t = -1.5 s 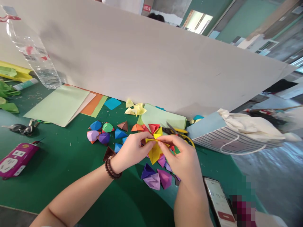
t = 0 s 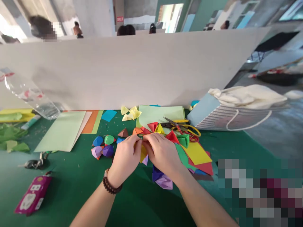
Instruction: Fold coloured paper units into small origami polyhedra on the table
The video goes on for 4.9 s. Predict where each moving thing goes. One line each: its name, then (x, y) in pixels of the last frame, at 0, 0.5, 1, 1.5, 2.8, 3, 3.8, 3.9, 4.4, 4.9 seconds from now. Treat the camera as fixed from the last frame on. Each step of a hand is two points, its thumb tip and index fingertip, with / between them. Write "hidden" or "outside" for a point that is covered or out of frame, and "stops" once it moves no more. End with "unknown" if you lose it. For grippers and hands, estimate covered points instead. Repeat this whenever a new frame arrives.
orange and yellow origami polyhedron: (143, 151) (143, 146) (149, 148) (148, 152) (146, 152) (145, 152) (147, 142) (144, 144) (142, 143) (151, 140)
left hand: (139, 141)/(142, 146) (140, 143)/(145, 134) (139, 143)/(137, 151) (139, 149)/(136, 155) (139, 146)/(133, 154) (138, 146)/(131, 154) (152, 149)/(150, 146) (143, 143)/(143, 141) (141, 140)/(142, 141) (148, 143)/(140, 158)
right hand: (146, 141)/(144, 143) (149, 144)/(151, 149) (157, 146)/(166, 152) (155, 150)/(164, 156) (151, 149)/(160, 155) (150, 150)/(160, 156) (157, 141)/(163, 153) (154, 142)/(161, 155) (154, 143)/(158, 155) (160, 138)/(169, 152)

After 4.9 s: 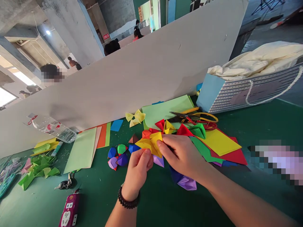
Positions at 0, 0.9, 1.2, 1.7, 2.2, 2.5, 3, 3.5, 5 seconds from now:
orange and yellow origami polyhedron: (151, 144) (145, 146) (146, 146) (142, 140) (145, 139) (146, 145) (144, 149) (150, 182) (155, 214)
left hand: (149, 148)/(146, 164) (150, 144)/(144, 163) (147, 146)/(144, 165) (134, 146)/(139, 149) (144, 147)/(145, 146) (136, 149)/(140, 150) (139, 155)/(140, 151) (146, 189)/(150, 188) (150, 221)/(153, 219)
right hand: (158, 141)/(171, 153) (155, 144)/(161, 155) (155, 144)/(159, 154) (150, 149)/(162, 163) (151, 143)/(158, 154) (154, 147)/(157, 154) (153, 150)/(155, 153) (156, 182)/(158, 183) (151, 199)/(156, 204)

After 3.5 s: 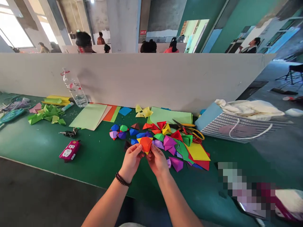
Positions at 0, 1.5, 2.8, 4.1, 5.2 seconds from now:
orange and yellow origami polyhedron: (146, 144) (140, 164) (121, 140) (125, 138) (125, 138)
lavender folded paper unit: (164, 163) (164, 163) (164, 163) (165, 161) (163, 150)
dark indigo folded paper unit: (159, 156) (159, 156) (159, 156) (160, 154) (155, 149)
left hand: (144, 145)/(144, 149) (139, 162)/(137, 166) (121, 145)/(120, 138) (133, 153)/(134, 153) (143, 148)/(147, 147)
right hand: (151, 145)/(149, 149) (141, 155)/(141, 161) (161, 138)/(157, 139) (171, 167)/(167, 165) (166, 130)/(165, 126)

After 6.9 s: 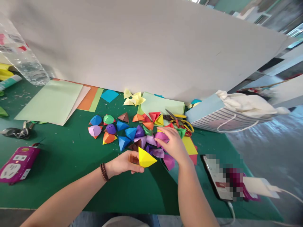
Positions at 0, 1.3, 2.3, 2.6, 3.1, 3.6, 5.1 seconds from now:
yellow folded paper unit: (146, 158) (140, 148) (145, 148) (145, 144) (142, 145) (141, 144) (151, 144)
green folded paper unit: (147, 131) (149, 155) (138, 152) (139, 148) (138, 148) (136, 150) (143, 157)
left hand: (147, 173)/(147, 166) (142, 161)/(143, 152) (141, 159)/(136, 151) (140, 162)/(138, 146) (140, 154)/(138, 143) (136, 148)/(135, 144) (136, 151)/(141, 150)
right hand: (157, 137)/(157, 128) (149, 155)/(147, 140) (151, 148)/(150, 141) (148, 147)/(147, 140) (144, 151)/(143, 139) (141, 153)/(140, 141) (149, 143)/(148, 139)

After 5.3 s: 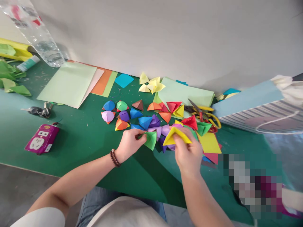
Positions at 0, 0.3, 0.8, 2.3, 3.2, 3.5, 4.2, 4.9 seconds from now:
yellow folded paper unit: (176, 136) (153, 137) (155, 137) (156, 135) (152, 137) (149, 140) (150, 140) (146, 153)
green folded paper unit: (151, 139) (148, 133) (151, 133) (150, 130) (146, 136) (144, 138) (144, 142) (145, 146)
left hand: (145, 136)/(148, 136) (144, 134)/(146, 133) (151, 137)/(148, 137) (152, 133)/(146, 135) (149, 141)/(149, 134) (147, 140)/(148, 137) (149, 133)/(150, 135) (149, 148)/(150, 141)
right hand: (172, 134)/(168, 130) (155, 136)/(158, 139) (155, 137)/(154, 130) (160, 134)/(156, 134) (155, 135)/(153, 130) (152, 137)/(151, 130) (157, 137)/(157, 126) (153, 152)/(150, 155)

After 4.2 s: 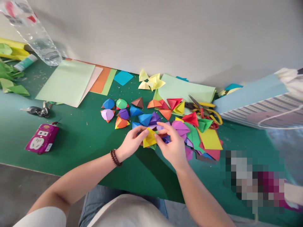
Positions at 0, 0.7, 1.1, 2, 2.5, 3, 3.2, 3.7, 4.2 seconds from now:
yellow folded paper unit: (150, 138) (146, 151) (144, 139) (146, 137) (150, 142) (150, 141) (159, 133) (194, 112) (184, 114)
green folded paper unit: (144, 139) (145, 143) (145, 137) (151, 145) (154, 150) hidden hidden hidden (188, 98)
left hand: (148, 131)/(150, 133) (149, 146)/(150, 138) (145, 139)/(146, 137) (144, 138)/(147, 139) (152, 137)/(153, 136) (152, 134)/(147, 136) (161, 124)/(154, 127) (201, 99)/(186, 105) (190, 99)/(178, 103)
right hand: (157, 134)/(157, 124) (153, 150)/(150, 153) (152, 141)/(149, 137) (151, 138)/(153, 141) (155, 139)/(158, 143) (155, 136)/(156, 140) (165, 126)/(163, 128) (204, 99)/(198, 101) (192, 102)/(188, 96)

